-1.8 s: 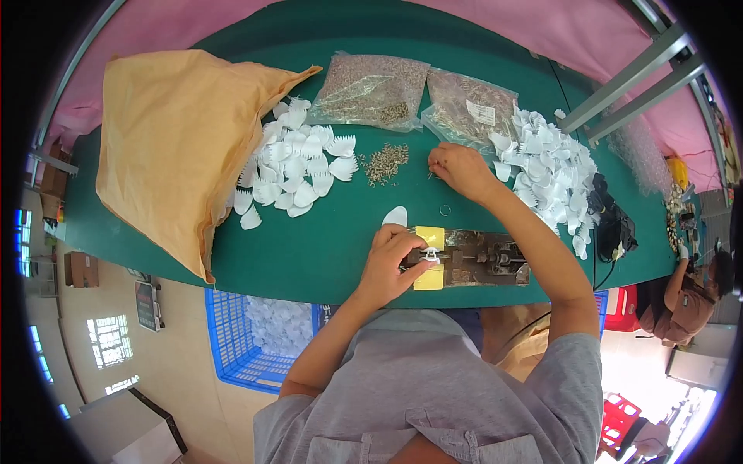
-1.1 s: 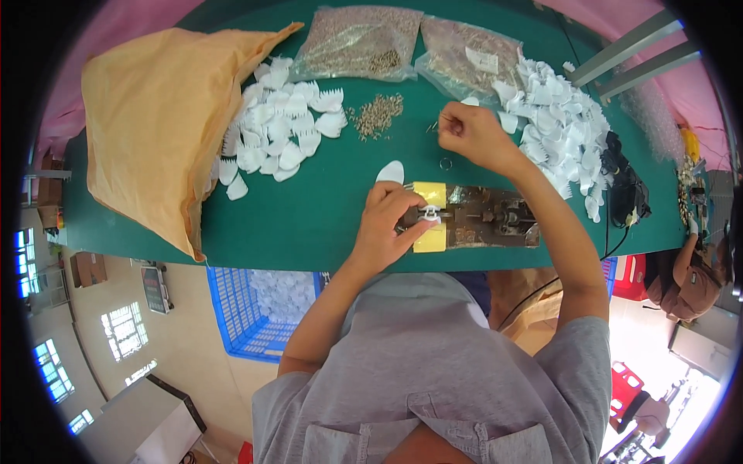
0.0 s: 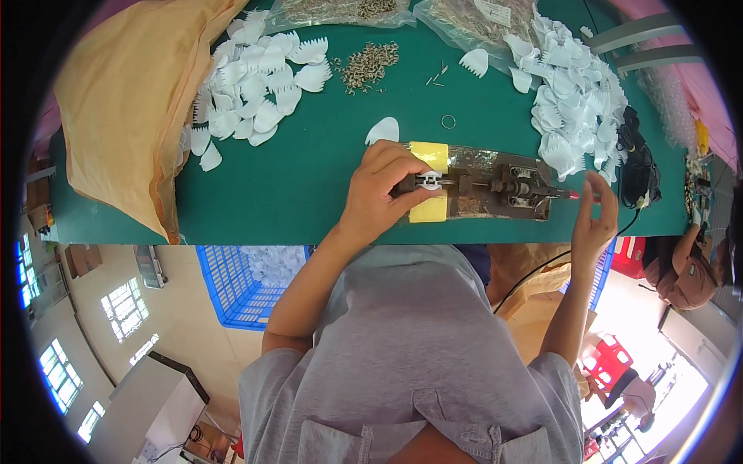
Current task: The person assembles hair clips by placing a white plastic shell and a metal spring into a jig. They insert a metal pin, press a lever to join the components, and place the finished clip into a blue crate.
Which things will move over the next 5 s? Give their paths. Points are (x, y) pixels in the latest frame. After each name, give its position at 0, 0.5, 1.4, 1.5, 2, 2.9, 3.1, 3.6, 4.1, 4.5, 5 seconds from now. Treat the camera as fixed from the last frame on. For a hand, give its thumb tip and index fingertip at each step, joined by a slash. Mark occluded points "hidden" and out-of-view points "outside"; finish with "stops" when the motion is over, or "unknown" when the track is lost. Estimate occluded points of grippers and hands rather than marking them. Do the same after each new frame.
white toothed clip shell: (383, 131) (383, 131) (383, 131) (383, 131) (388, 148) (428, 190) (419, 192) (427, 189) stops
white toothed clip shell: (475, 61) (475, 61) (475, 61) (475, 61) (475, 61) (475, 61) (475, 61) (475, 61) (475, 61) (479, 80) (438, 141)
left hand: (430, 190)/(422, 173) (434, 192)/(421, 176) (282, 233)/(266, 213) (326, 179)/(318, 154) (384, 155)/(385, 136) (418, 198)/(426, 185) (412, 197)/(411, 172) (419, 196)/(416, 159) (420, 196)/(426, 178) (423, 196)/(429, 178) (422, 193)/(412, 166)
right hand: (587, 186)/(590, 175) (603, 181)/(588, 184) (591, 170)/(586, 162) (550, 143)/(548, 135) (471, 85)/(473, 79) (441, 201)/(434, 182) (436, 201)/(437, 186) (444, 196)/(445, 190) (486, 75)/(488, 66) (477, 79)/(476, 66) (444, 154)/(442, 143)

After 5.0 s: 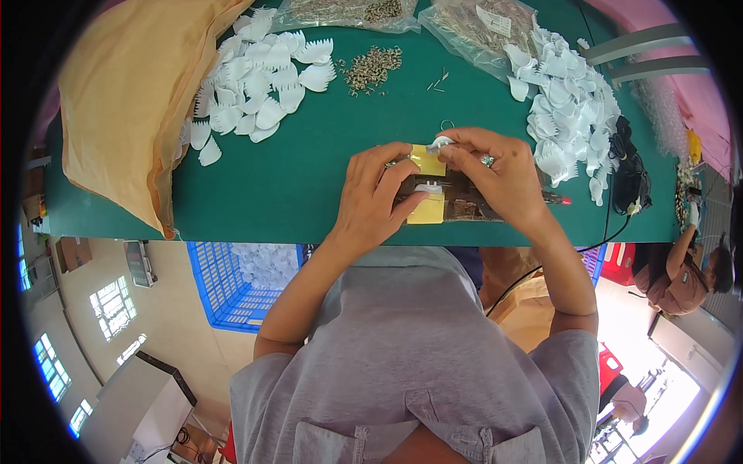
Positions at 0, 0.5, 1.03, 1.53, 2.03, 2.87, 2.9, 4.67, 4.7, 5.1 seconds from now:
white toothed clip shell: (428, 188) (429, 188) (429, 188) (432, 190) (451, 210) (422, 133) (419, 137) (428, 175) stops
white toothed clip shell: (440, 144) (428, 176) (426, 173) (507, 126) (517, 100) stops
white toothed clip shell: (317, 77) (317, 77) (317, 77) (317, 77) (320, 80) (478, 192) (475, 202) (424, 188) stops
left hand: (420, 195)/(413, 168) (421, 198)/(417, 168) (422, 197)/(418, 165) (423, 196)/(419, 165) (440, 215)/(444, 204) (404, 145)/(424, 139) (404, 146)/(426, 140) (420, 194)/(423, 168) (419, 194)/(422, 167) (426, 196)/(422, 173)
right hand: (444, 157)/(443, 146) (442, 177)/(438, 171) (438, 176)/(437, 171) (516, 113)/(515, 106) (326, 83)/(304, 75) (484, 184)/(481, 165) (480, 194)/(477, 176) (438, 196)/(442, 190) (437, 196)/(442, 190) (449, 97)/(452, 94)

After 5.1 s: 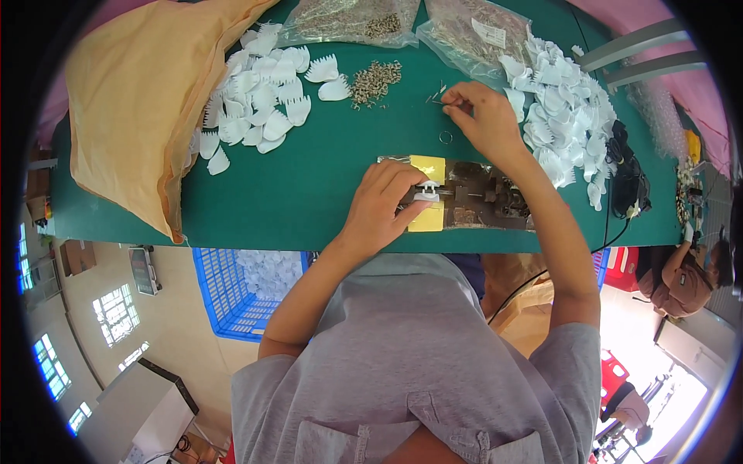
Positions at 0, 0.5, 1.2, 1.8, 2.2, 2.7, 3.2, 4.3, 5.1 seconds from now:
thin metal pin: (439, 103) (444, 180) hidden hidden hidden hidden hidden (444, 192) hidden
small metal spring: hidden hidden hidden hidden (390, 106) (445, 184) hidden hidden hidden
right hand: (447, 108)/(450, 104) (451, 173)/(453, 161) (441, 187)/(439, 179) (408, 109)/(407, 102) (391, 109)/(399, 104) (455, 187)/(450, 177) (439, 192)/(438, 187) (523, 179)/(519, 152) (607, 186)/(600, 168)

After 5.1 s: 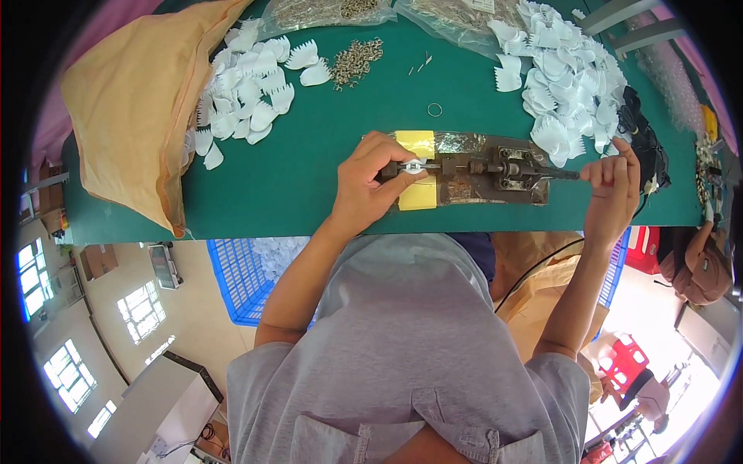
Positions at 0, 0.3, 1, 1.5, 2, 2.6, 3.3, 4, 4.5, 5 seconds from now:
red-tipped press lever: (576, 175) (557, 173) (574, 180) hidden hidden (562, 177) stops
white toothed clip shell: (507, 77) (507, 77) (507, 77) (507, 77) (487, 71) (413, 161) (417, 163) stops
white toothed clip shell: (282, 99) (282, 99) (282, 99) (266, 86) (335, 121) (417, 172) (421, 175) (421, 174) (420, 174) (426, 174)
thin metal pin: hidden hidden hidden hidden hidden hidden (419, 70) (429, 163) (437, 168) hidden
left hand: (417, 174)/(411, 160) (415, 171)/(411, 158) (277, 147)/(266, 120) (269, 90)/(265, 80) (410, 190)/(420, 180) (404, 177)/(403, 130) (414, 182)/(410, 142) (415, 179)/(408, 136) (414, 181)/(408, 138) (418, 183)/(414, 139)
right hand: (620, 159)/(612, 138) (587, 142)/(578, 123) (615, 160)/(608, 146) (559, 128)/(562, 116) (496, 79)/(501, 78) (436, 163)/(432, 160) (429, 69)/(425, 61) (440, 162)/(434, 150) (415, 88)/(411, 77) (374, 82)/(374, 73)

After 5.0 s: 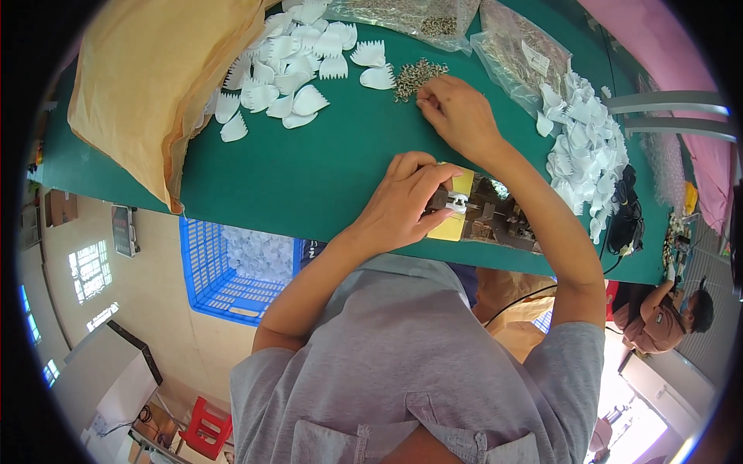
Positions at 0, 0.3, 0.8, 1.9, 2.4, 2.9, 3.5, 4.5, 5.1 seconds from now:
red-tipped press lever: (563, 233) (563, 233) (563, 233) (563, 233) hidden hidden (584, 240) (572, 237) (569, 237)
white toothed clip shell: (377, 77) (377, 77) (377, 77) (377, 77) (377, 77) (377, 77) (377, 77) (375, 75) (440, 229)
small metal spring: (418, 100) (463, 145) hidden hidden hidden hidden hidden hidden hidden
left hand: (443, 213)/(455, 173) (443, 213)/(454, 172) (445, 215)/(448, 191) (448, 211)/(448, 188) (454, 212)/(453, 192) (448, 205)/(446, 193) (445, 205)/(446, 194) (374, 81)/(364, 65) (424, 245)/(427, 220)
right hand: (422, 103)/(423, 94) (471, 151)/(464, 144) (464, 201)/(464, 195) (458, 201)/(464, 191) (529, 196)/(529, 181) (545, 200)/(547, 192) (609, 213)/(582, 218) (598, 217)/(586, 218) (541, 132)/(537, 120)

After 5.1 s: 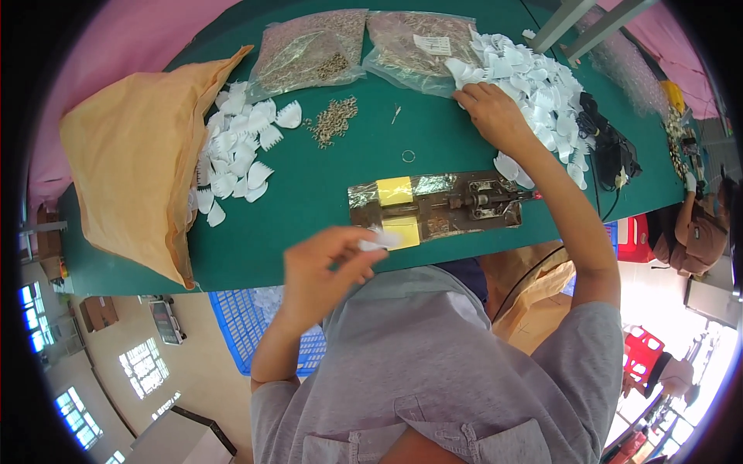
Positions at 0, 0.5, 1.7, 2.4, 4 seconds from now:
white toothed clip shell: (380, 240) hidden (398, 214) stops
white toothed clip shell: (462, 93) (391, 189) (396, 205) stops
left hand: (376, 258)/(372, 236) (390, 230)/(391, 219) (393, 221)/(388, 189) (401, 223)/(393, 192) (402, 221)/(393, 202)
right hand: (473, 107)/(462, 98) (409, 187)/(410, 185) (406, 161)/(402, 151) (383, 152)/(387, 146) (394, 134)/(392, 129)

